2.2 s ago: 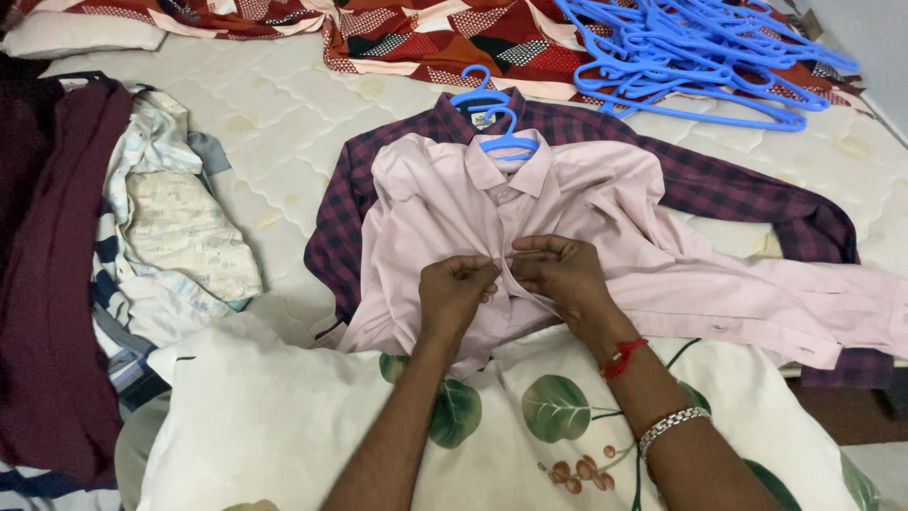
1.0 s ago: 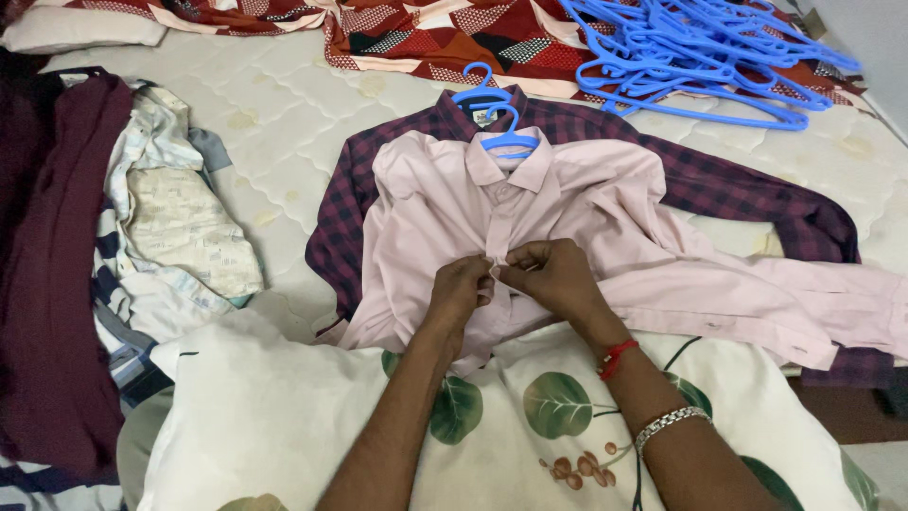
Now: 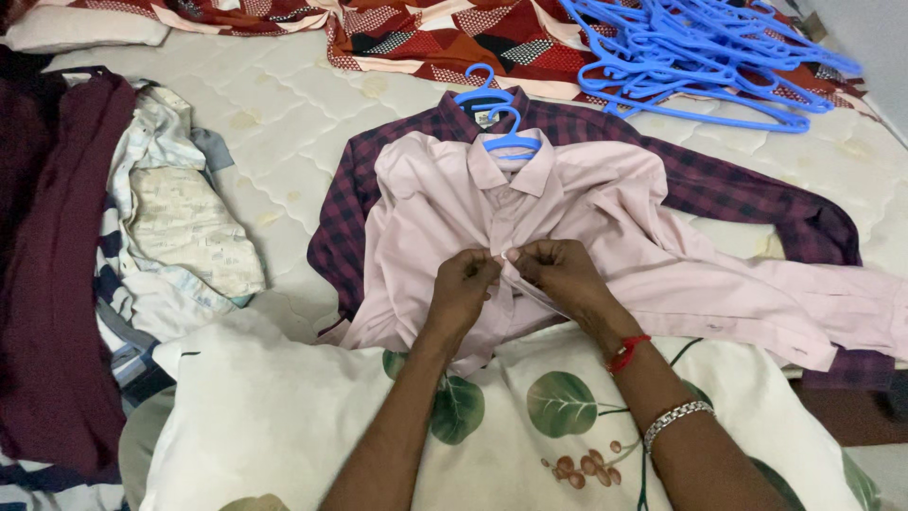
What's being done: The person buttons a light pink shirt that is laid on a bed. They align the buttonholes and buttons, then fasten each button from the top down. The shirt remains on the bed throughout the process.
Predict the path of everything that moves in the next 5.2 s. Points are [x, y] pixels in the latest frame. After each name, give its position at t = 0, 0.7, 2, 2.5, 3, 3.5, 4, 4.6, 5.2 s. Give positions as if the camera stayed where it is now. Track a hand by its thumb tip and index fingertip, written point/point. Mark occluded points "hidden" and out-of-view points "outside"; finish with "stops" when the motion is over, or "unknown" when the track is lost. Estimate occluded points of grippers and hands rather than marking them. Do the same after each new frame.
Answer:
left hand: [497, 262]/[501, 265] [522, 294]/[508, 278] [509, 303]/[492, 277] [495, 319]/[492, 303] [508, 310]/[498, 296] [474, 292]/[491, 256] [481, 262]/[473, 252] [513, 258]/[506, 257] [503, 266]/[515, 252]
right hand: [510, 256]/[510, 270] [530, 216]/[530, 227] [537, 283]/[539, 277] [525, 261]/[533, 259] [520, 261]/[538, 270] [565, 283]/[541, 215] [555, 254]/[529, 211] [559, 252]/[528, 216] [563, 279]/[568, 229]

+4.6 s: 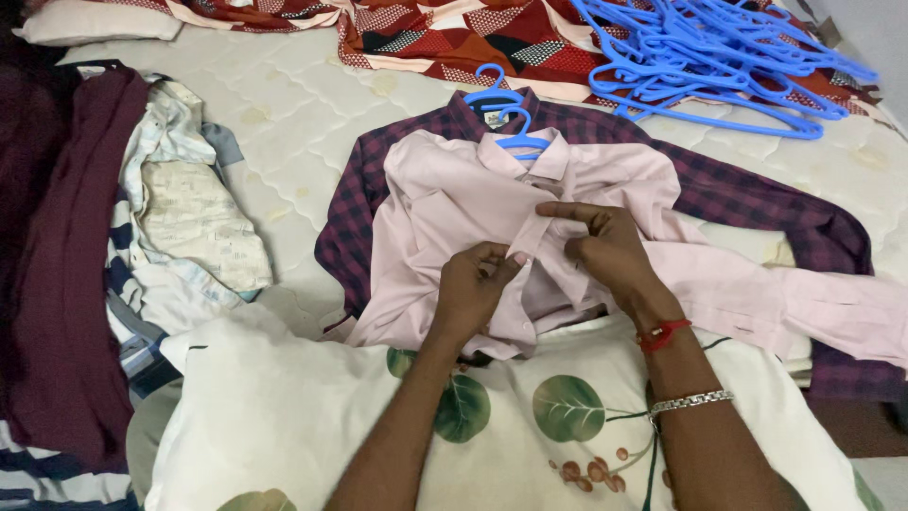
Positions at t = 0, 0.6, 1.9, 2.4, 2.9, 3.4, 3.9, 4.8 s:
left hand: [524, 257]/[516, 256] [513, 265]/[526, 252] [440, 235]/[440, 222] [403, 234]/[398, 220] [457, 232]/[454, 207] [450, 227]/[442, 209] [447, 229]/[442, 213] [511, 255]/[506, 226]
right hand: [571, 252]/[540, 215] [573, 280]/[580, 228] [616, 258]/[629, 235] [825, 247]/[833, 236] [595, 233]/[601, 210] [600, 228]/[615, 222] [756, 242]/[753, 210] [533, 253]/[536, 248]

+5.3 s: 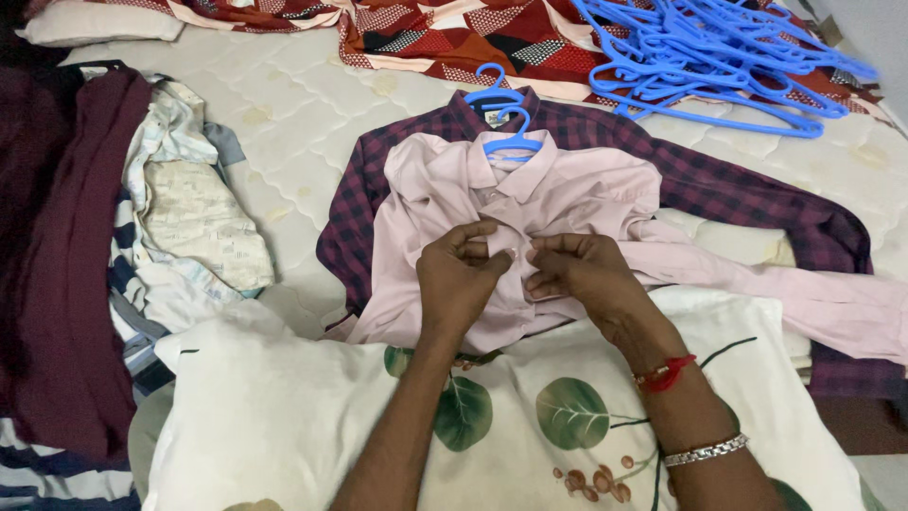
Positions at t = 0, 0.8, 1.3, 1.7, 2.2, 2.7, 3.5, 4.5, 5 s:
left hand: [509, 255]/[495, 229] [502, 250]/[487, 246] [500, 250]/[495, 249] [505, 249]/[506, 252] [502, 251]/[498, 257] [493, 254]/[500, 266] [503, 246]/[501, 259] [509, 247]/[508, 250] [495, 253]/[495, 250]
right hand: [536, 256]/[527, 254] [522, 254]/[515, 254] [521, 254]/[515, 246] [525, 252]/[520, 243] [525, 258]/[518, 245] [516, 281]/[502, 250] [514, 262]/[524, 254] [528, 248]/[519, 252] [524, 252]/[530, 243]

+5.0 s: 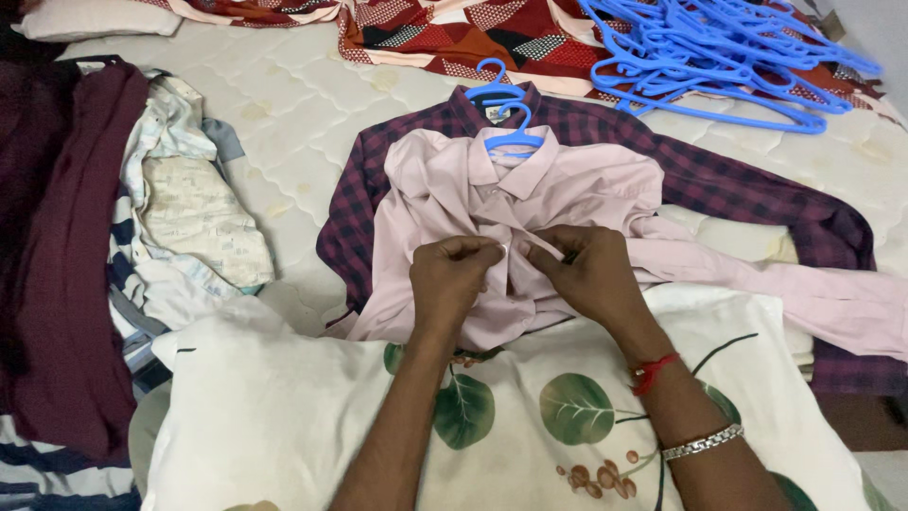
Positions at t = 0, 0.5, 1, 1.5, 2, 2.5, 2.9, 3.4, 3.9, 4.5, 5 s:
right hand: [525, 249]/[531, 240] [540, 257]/[529, 258] [521, 259]/[519, 262] [522, 256]/[519, 256] [526, 256]/[532, 239] [522, 257]/[519, 247] [525, 254]/[524, 240] [522, 261]/[524, 243] [521, 264]/[521, 247] [526, 258]/[520, 249] [511, 277]/[520, 254]

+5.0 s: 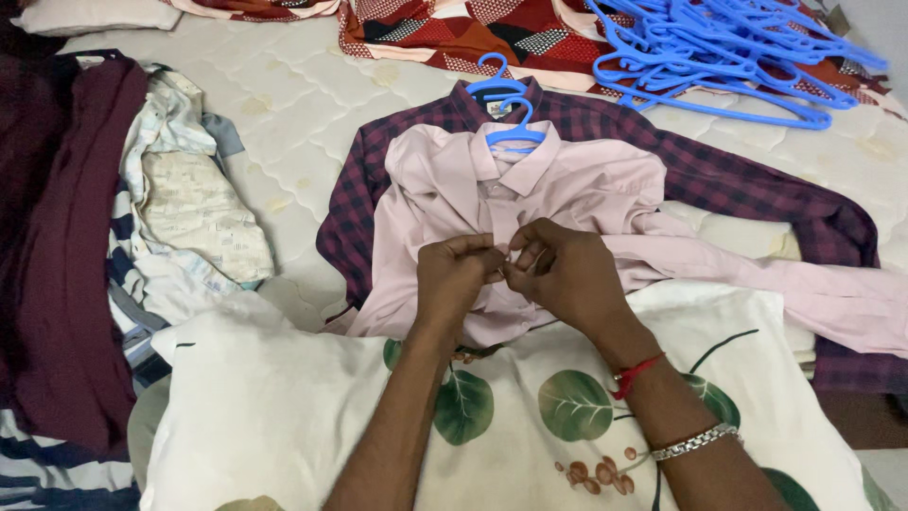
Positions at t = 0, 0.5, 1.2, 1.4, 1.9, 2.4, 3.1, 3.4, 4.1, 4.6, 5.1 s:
right hand: [510, 274]/[518, 250] [513, 261]/[513, 249] [512, 260]/[513, 262] [508, 260]/[518, 275] [508, 259]/[519, 276] [522, 260]/[529, 261] [513, 248]/[519, 270] [514, 262]/[524, 260] [519, 247]/[518, 240] [526, 241]/[519, 241] [526, 238]/[518, 237]

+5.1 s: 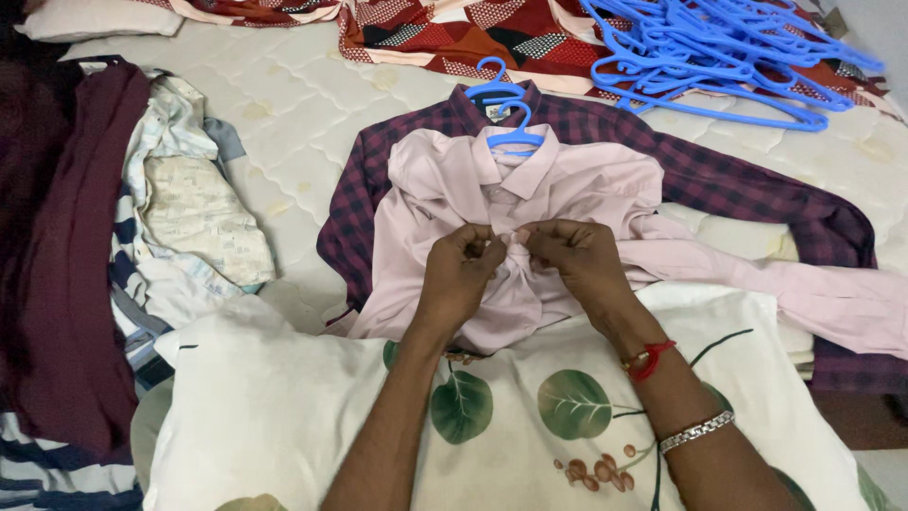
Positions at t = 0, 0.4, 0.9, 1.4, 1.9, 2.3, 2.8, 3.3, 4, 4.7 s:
left hand: [506, 239]/[505, 245] [501, 235]/[490, 194] [478, 253]/[479, 230] [508, 254]/[495, 226] [499, 256]/[501, 235] [535, 264]/[525, 241] [544, 274]/[521, 262] [527, 257]/[519, 240] [518, 270]/[518, 242] [451, 217]/[436, 203]
right hand: [527, 238]/[519, 237] [514, 262]/[531, 251] [569, 220]/[558, 214] [540, 220]/[551, 233] [567, 201]/[565, 224] [568, 205]/[545, 210] [580, 209]/[564, 213] [546, 207]/[562, 216] [549, 294]/[547, 249] [720, 200]/[739, 194]

